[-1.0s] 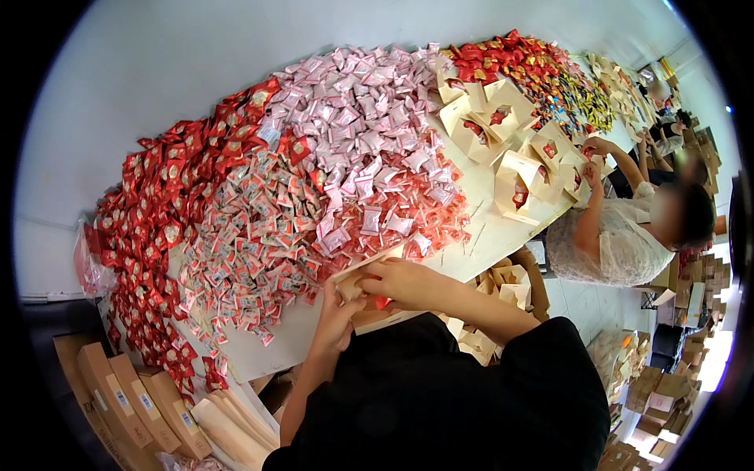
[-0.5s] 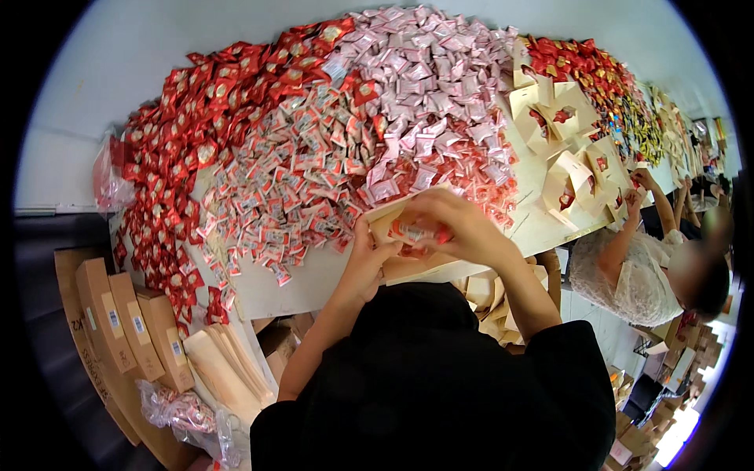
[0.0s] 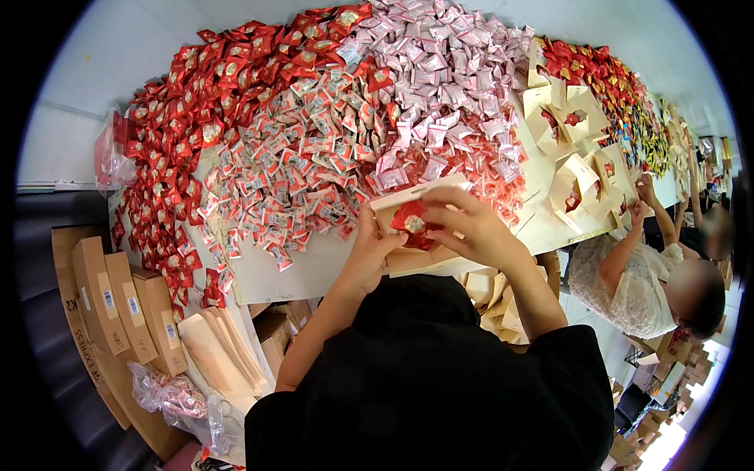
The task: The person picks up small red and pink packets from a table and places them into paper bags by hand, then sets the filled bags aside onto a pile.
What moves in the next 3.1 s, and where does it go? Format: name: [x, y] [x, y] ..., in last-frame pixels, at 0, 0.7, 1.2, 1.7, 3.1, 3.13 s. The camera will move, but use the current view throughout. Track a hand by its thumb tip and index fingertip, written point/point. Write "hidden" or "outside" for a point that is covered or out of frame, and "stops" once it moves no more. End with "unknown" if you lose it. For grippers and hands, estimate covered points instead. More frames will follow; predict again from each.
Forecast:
open tan paper bag with packets: [412, 226] [446, 219] [482, 222] [594, 190] hidden hidden
handful of red and pink packets: [413, 225] [442, 220] [484, 216] hidden hidden hidden
left hand: [409, 235]/[394, 201] [430, 235]/[423, 205] [461, 250]/[452, 214] [290, 280]/[286, 264] [211, 384]/[205, 380] [214, 380]/[207, 377]
right hand: [435, 241]/[427, 219] [481, 253]/[497, 237] [495, 246]/[492, 245] [560, 174]/[557, 174] [347, 227]/[354, 217] [343, 230]/[350, 220]

